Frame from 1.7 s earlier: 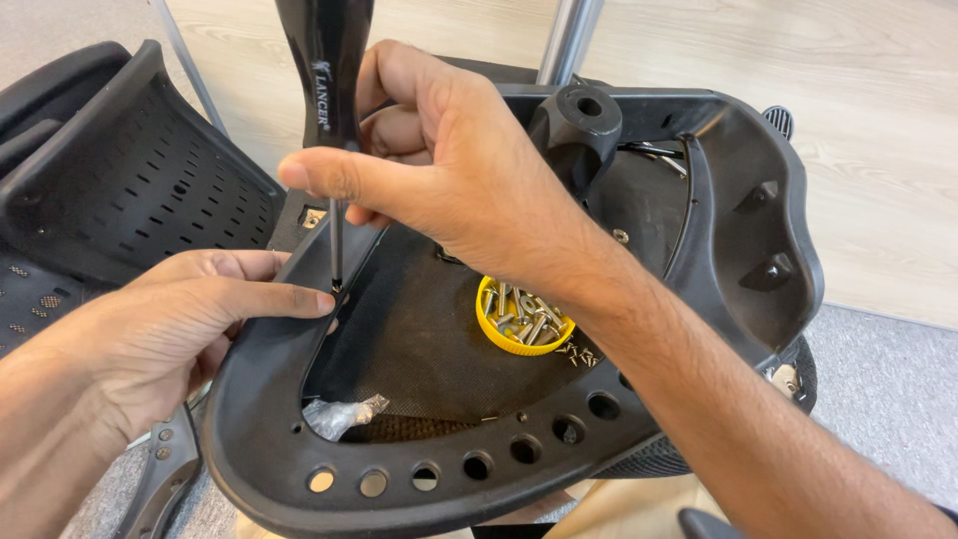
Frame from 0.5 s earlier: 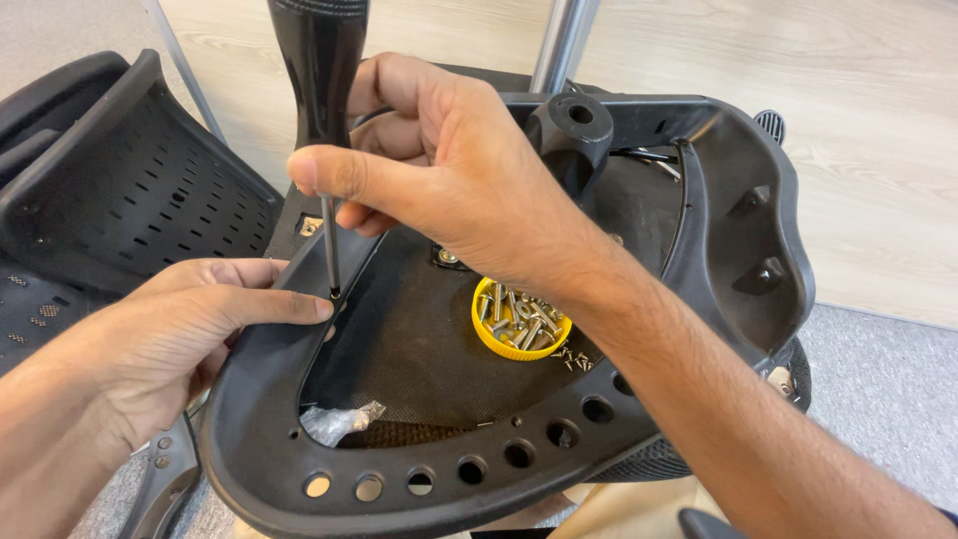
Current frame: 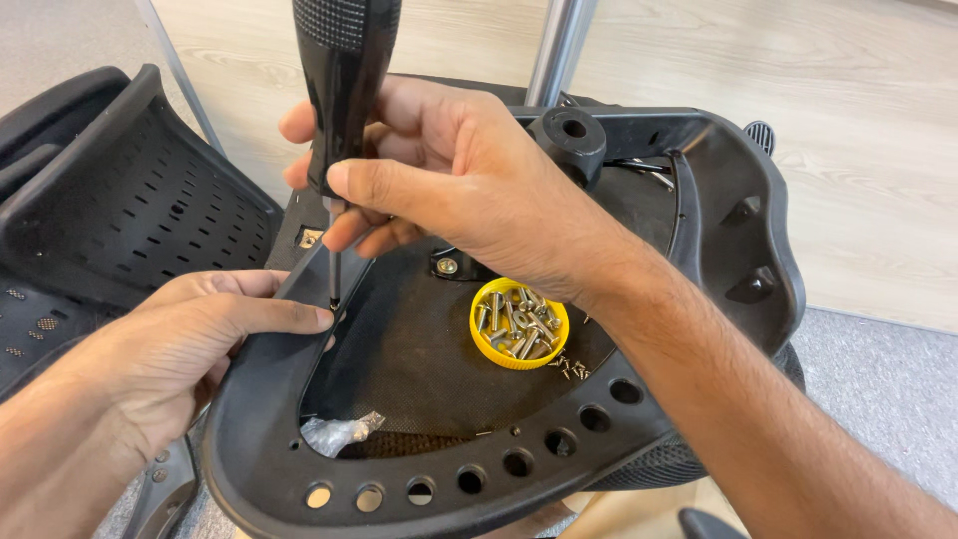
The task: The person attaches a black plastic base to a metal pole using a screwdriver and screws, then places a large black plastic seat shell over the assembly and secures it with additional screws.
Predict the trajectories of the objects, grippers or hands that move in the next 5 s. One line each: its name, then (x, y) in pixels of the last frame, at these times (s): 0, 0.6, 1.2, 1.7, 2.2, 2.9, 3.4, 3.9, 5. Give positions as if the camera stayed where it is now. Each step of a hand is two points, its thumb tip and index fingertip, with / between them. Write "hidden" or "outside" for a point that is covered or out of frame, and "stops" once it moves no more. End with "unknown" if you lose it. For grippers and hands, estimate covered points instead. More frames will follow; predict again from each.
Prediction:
black-handled screwdriver: (341, 117) (345, 109) (338, 109) (336, 110) (331, 112) (321, 110) (318, 109) (289, 114) (329, 126)
left hand: (319, 320)/(336, 302) (321, 321)/(334, 301) (322, 320)/(335, 301) (319, 321)/(331, 304) (320, 321)/(336, 300) (316, 320)/(329, 304) (318, 320)/(332, 305) (314, 319)/(317, 306) (309, 328)/(305, 321)
right hand: (346, 179)/(309, 130) (330, 173)/(308, 127) (298, 177)/(313, 134) (300, 205)/(331, 154) (320, 191)/(317, 149) (322, 188)/(289, 132) (296, 197)/(307, 137) (301, 198)/(285, 138) (277, 193)/(326, 162)

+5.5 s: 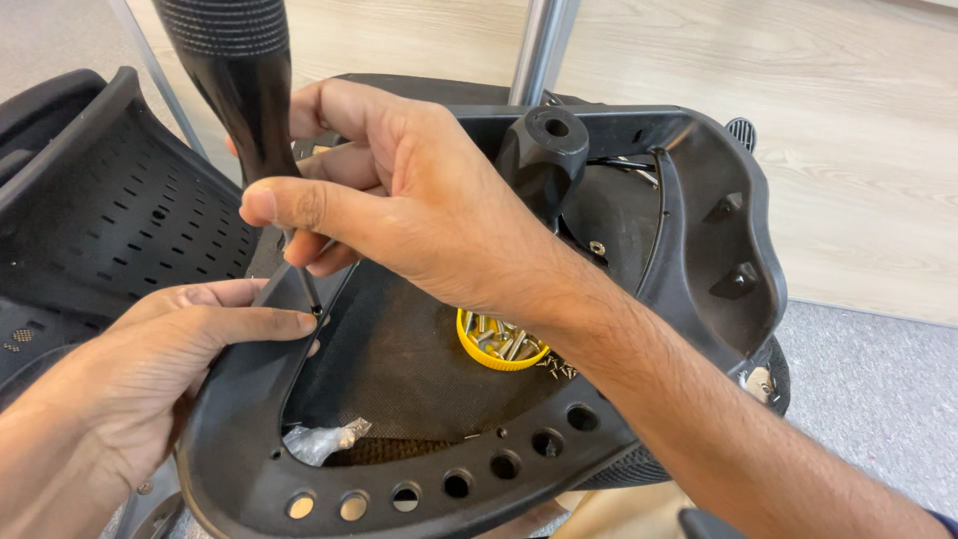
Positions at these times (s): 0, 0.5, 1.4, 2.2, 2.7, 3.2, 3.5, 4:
black-handled screwdriver: (257, 127) (300, 123) (305, 119) (438, 367) (403, 372) (396, 342) (408, 333) (408, 333)
black plastic frame with holes: (242, 401) (245, 404) (239, 403) (239, 372) (238, 351) (245, 365) (252, 363) (271, 371)
small silver screw: (317, 313) (319, 315) (315, 315) (318, 289) stops
left hand: (301, 329)/(296, 317) (300, 330)/(301, 319) (294, 327)/(302, 319) (334, 235)/(327, 280) (374, 199)/(378, 216) (371, 202)/(380, 213) (359, 188)/(367, 214) (361, 196)/(373, 210)
right hand: (257, 201)/(256, 155) (234, 193)/(317, 153) (263, 203)/(286, 147) (400, 371)/(382, 338) (415, 340)/(376, 340) (412, 305)/(368, 302) (398, 213)/(394, 215) (399, 203)/(396, 212)

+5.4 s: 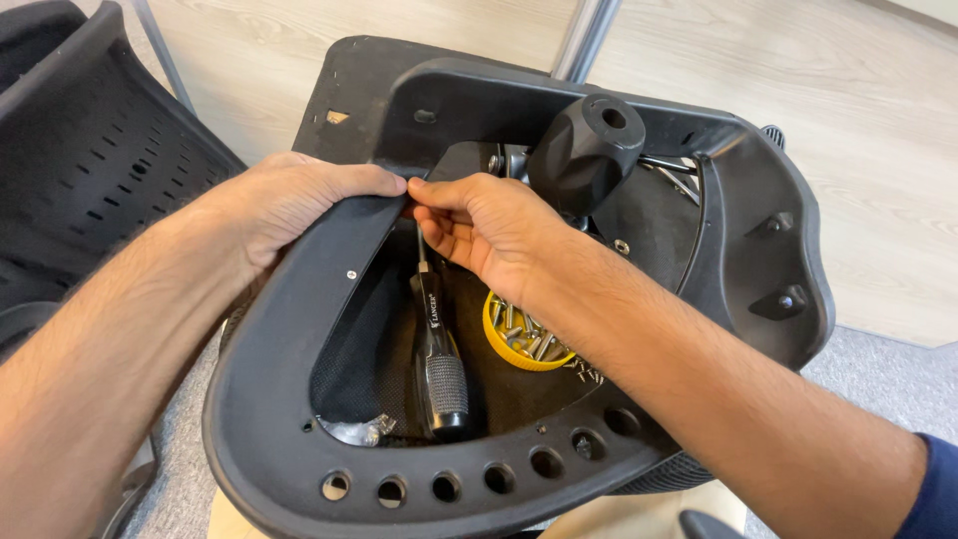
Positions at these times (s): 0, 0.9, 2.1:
black plastic frame with holes: (277, 361) (258, 355) (260, 351)
left hand: (392, 183)/(390, 204) (391, 182)/(396, 201) (390, 202)/(387, 204)
right hand: (415, 186)/(416, 193) (436, 238)/(417, 208) (416, 213)/(411, 213)

